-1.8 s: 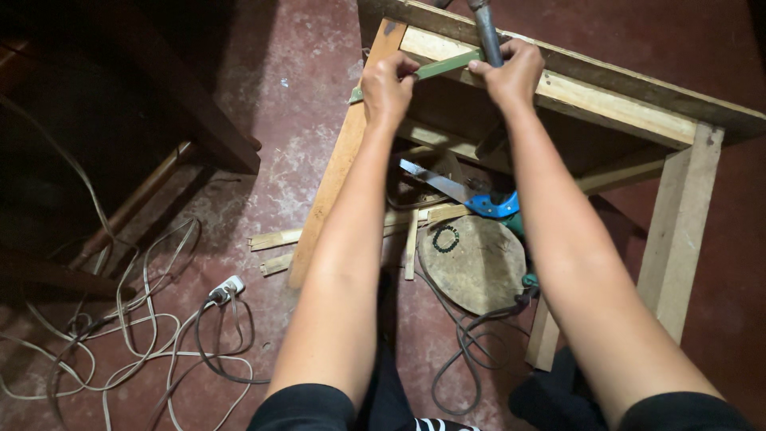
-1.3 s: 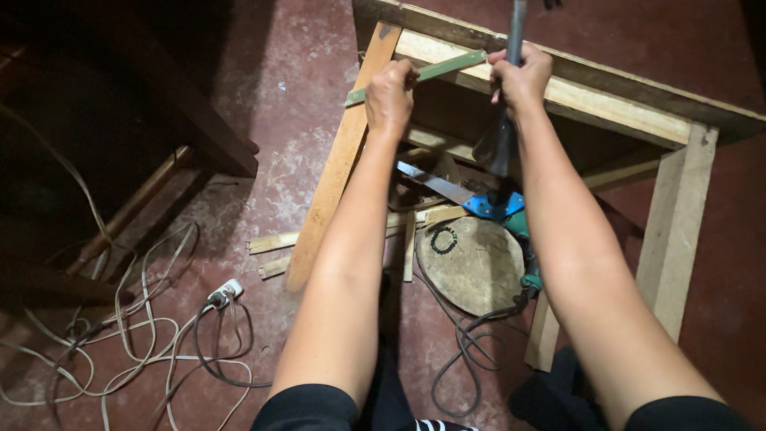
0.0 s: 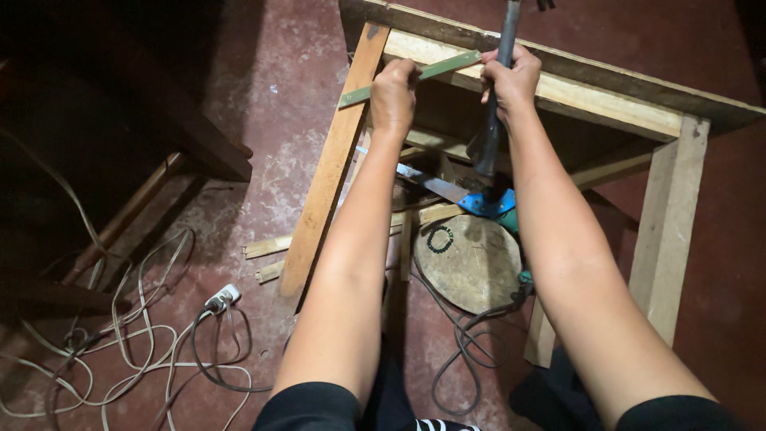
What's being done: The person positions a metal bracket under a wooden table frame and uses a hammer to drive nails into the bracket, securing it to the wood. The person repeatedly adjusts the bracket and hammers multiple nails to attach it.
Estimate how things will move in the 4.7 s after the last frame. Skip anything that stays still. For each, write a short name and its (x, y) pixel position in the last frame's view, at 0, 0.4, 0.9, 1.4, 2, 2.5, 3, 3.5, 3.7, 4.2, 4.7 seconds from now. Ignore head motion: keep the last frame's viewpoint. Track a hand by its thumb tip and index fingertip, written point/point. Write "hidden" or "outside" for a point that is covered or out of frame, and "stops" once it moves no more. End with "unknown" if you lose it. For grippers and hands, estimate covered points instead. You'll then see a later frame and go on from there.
claw hammer with dark handle: (504, 60) (503, 60) (502, 61) (500, 65) (500, 67) (498, 66) (500, 66) (498, 68) (501, 63) (491, 106) (501, 67)
left hand: (408, 77)/(416, 70) (406, 75)/(414, 68) (406, 77)/(413, 69) (412, 70)/(420, 61) (443, 34)/(441, 23) (463, 46)/(463, 33) (460, 41)/(459, 28) unknown

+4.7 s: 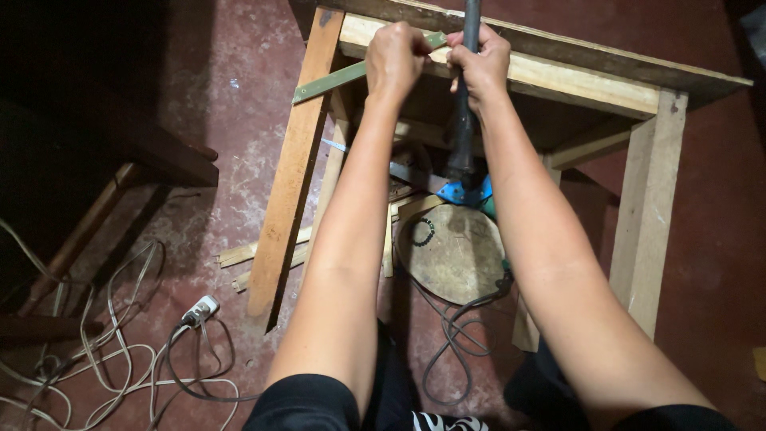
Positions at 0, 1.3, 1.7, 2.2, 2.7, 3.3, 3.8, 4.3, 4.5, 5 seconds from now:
claw hammer with dark handle: (469, 50) (471, 51) (471, 51) (471, 51) (479, 51) (505, 60) (494, 68) (495, 76) (495, 73) (497, 70)
left hand: (423, 54)/(426, 46) (427, 32)/(420, 14) (426, 30)/(418, 19) (432, 33)/(430, 19) (434, 37)/(429, 28) (432, 37)/(423, 37) stops
right hand: (451, 52)/(451, 40) (451, 53)/(454, 41) (451, 52)/(454, 40) (452, 53)/(452, 40) (460, 48)/(461, 42) (488, 63)/(506, 8) (482, 71)/(496, 21) (480, 76)/(493, 37) (484, 76)/(499, 30) (483, 75)/(497, 27)

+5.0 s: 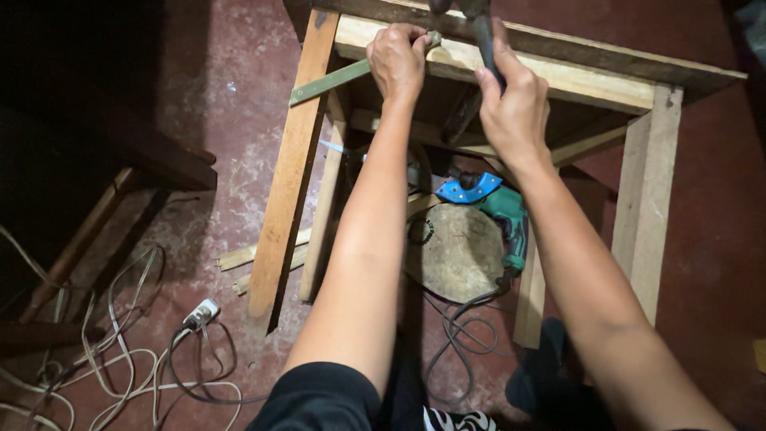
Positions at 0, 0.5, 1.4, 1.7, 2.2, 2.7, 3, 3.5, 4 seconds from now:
left hand: (425, 37)/(419, 37) (425, 37)/(419, 38) (425, 36)/(419, 38) (426, 37)/(419, 37) (428, 44)/(421, 36) (427, 55)/(418, 34) (422, 73)/(401, 36) (402, 62)/(405, 43) (406, 62)/(405, 43)
right hand: (479, 73)/(492, 25) (478, 74)/(491, 30) (475, 79)/(487, 39) (477, 78)/(493, 31) (485, 67)/(501, 54) (473, 72)/(491, 46) (483, 69)/(501, 37) stops

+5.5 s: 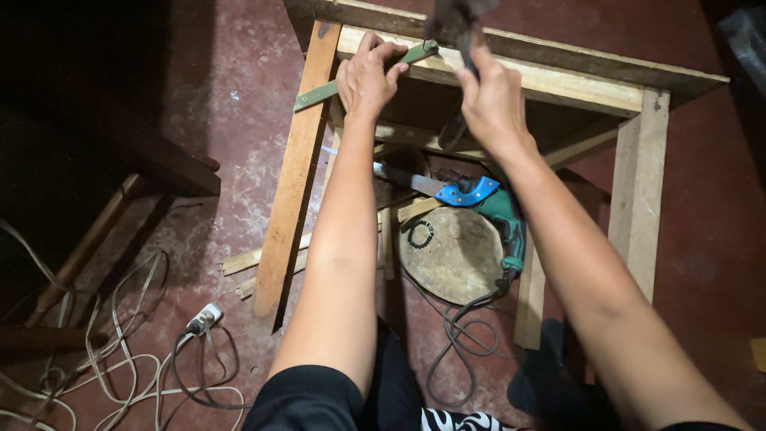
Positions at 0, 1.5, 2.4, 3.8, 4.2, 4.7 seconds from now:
claw hammer with dark handle: (476, 74) (485, 65) (476, 67) (468, 66) (459, 74) (462, 74)
right hand: (464, 66)/(470, 40) (469, 57)/(485, 18) (464, 66)/(472, 29) (455, 61)/(473, 50) (452, 71)/(457, 35) (454, 73)/(460, 43)

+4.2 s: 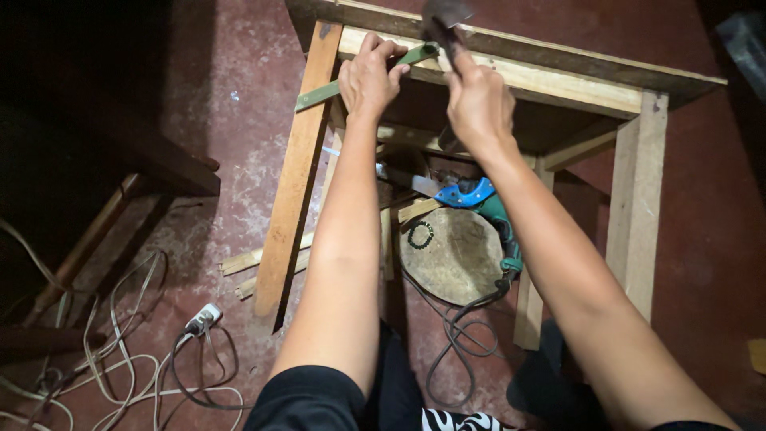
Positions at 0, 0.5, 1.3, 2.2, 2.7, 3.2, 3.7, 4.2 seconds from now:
claw hammer with dark handle: (462, 74) (465, 75) (471, 75) (467, 77) (472, 69) (478, 62) (477, 63) (472, 69)
right hand: (455, 71)/(460, 35) (458, 74)/(464, 43) (462, 71)/(472, 39) (461, 74)/(467, 43) (464, 64)/(473, 28) (466, 58)/(475, 21) (465, 60)/(473, 25) (465, 64)/(471, 43)

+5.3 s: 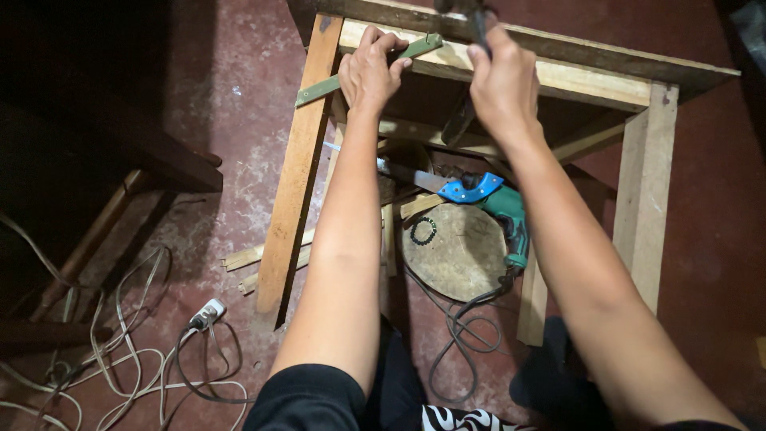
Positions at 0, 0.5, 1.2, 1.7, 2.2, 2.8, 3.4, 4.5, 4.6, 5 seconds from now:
claw hammer with dark handle: (488, 53) (513, 70) (514, 71) (501, 59) (490, 54) (481, 54) (471, 60) stops
right hand: (473, 48)/(484, 17) (470, 38)/(478, 20) (470, 36)/(475, 14) (472, 37)/(482, 2) (473, 47)/(489, 38) (464, 48)/(473, 12) (461, 54)/(467, 23) (463, 52)/(469, 19) (459, 57)/(465, 24) (461, 56)/(468, 26)

